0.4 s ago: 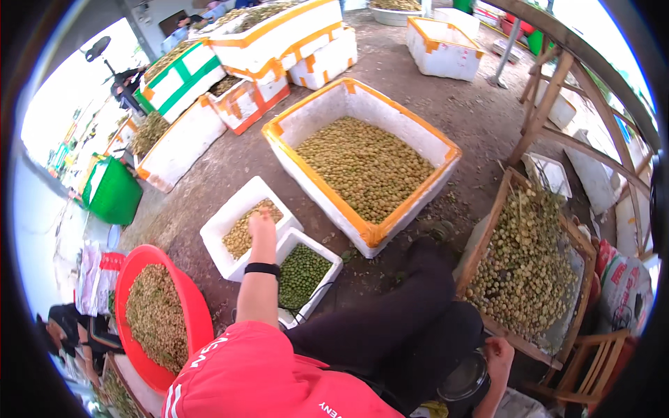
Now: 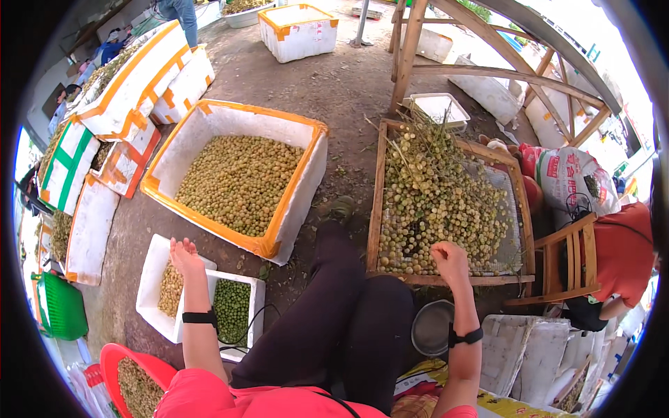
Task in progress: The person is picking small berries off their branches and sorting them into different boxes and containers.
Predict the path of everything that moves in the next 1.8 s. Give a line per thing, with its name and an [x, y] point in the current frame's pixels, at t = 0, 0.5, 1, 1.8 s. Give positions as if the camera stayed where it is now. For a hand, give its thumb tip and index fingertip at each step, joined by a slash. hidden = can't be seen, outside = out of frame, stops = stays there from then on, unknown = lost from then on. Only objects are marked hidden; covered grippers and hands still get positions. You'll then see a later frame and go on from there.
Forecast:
small berry sprig: hidden hidden [402, 236] [391, 222]
left hand: [184, 236]/[180, 234] [392, 224]/[397, 223] [384, 218]/[391, 223] [379, 217]/[382, 216]
right hand: [436, 253]/[434, 251] [412, 235]/[413, 234] [406, 239]/[409, 239] [399, 230]/[401, 229]

